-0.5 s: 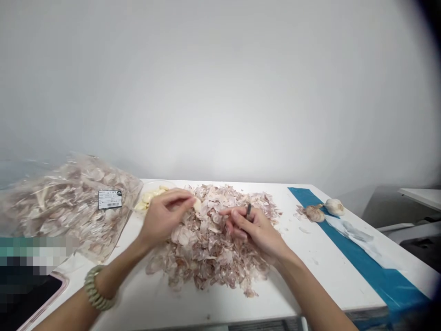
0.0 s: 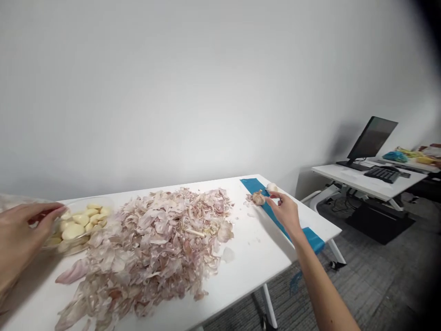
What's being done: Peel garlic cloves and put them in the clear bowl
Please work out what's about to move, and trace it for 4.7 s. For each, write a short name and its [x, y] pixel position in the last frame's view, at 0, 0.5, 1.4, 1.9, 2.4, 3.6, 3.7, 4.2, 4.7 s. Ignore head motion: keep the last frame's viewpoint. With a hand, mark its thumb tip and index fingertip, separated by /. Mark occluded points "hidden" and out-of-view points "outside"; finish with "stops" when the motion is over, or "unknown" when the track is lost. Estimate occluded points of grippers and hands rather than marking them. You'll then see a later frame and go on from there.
garlic bulb with stem: [258, 199] [255, 196] [153, 233] [144, 228] [146, 217] [166, 207] stops
slim metal knife: [279, 202] hidden hidden hidden [233, 218] stops
right hand: [266, 196]/[268, 194] [251, 195]/[254, 195] [182, 223]/[182, 206] [222, 203]/[223, 200] [143, 230]/[146, 195] [162, 217]/[168, 194] stops

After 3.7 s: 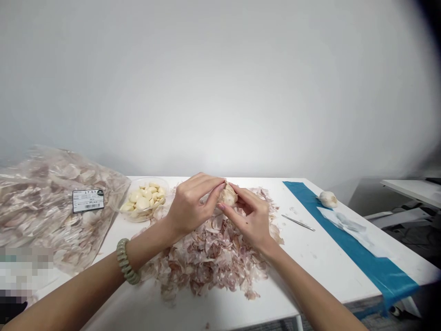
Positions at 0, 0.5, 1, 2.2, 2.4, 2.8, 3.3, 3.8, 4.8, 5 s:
garlic bulb with stem: [228, 196] [230, 195] [230, 195] [230, 192] [231, 191] [231, 188] [232, 186] [226, 199] [229, 200] [229, 200]
left hand: [221, 187]/[229, 184] [224, 186]/[231, 186] [226, 186]/[230, 187] [223, 187]/[228, 183] [222, 186]/[227, 179] [223, 184]/[224, 175] [221, 180]/[222, 177] [228, 186]/[228, 184] [225, 185]/[227, 187] [224, 189]/[228, 192]
right hand: [221, 205]/[227, 183] [222, 205]/[229, 182] [222, 205]/[230, 182] [225, 202]/[232, 179] [226, 200]/[233, 178] [226, 199]/[234, 179] [232, 194]/[237, 174] [223, 205]/[223, 184] [221, 209]/[228, 189] [223, 206]/[226, 191]

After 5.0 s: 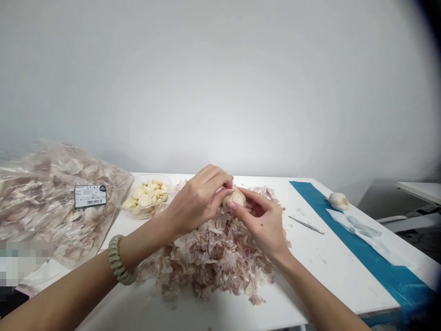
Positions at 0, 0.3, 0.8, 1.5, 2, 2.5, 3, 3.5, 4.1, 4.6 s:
garlic bulb with stem: [235, 200] [236, 197] [235, 195] [238, 191] [238, 194] [237, 195] [236, 195] [240, 193] [245, 193] [246, 193]
left hand: [230, 188]/[234, 191] [232, 184]/[235, 183] [225, 182]/[230, 190] [221, 176]/[231, 175] [231, 187]/[237, 189] [225, 187]/[234, 187] [225, 185]/[233, 187] [223, 180]/[226, 182] [237, 197]/[244, 190] [236, 195]/[241, 193]
right hand: [228, 206]/[231, 189] [230, 205]/[233, 186] [239, 199]/[233, 183] [247, 192]/[238, 181] [243, 197]/[238, 182] [239, 200]/[237, 183] [247, 195]/[237, 180] [253, 191]/[239, 177] [256, 191]/[243, 176] [255, 193]/[243, 175]

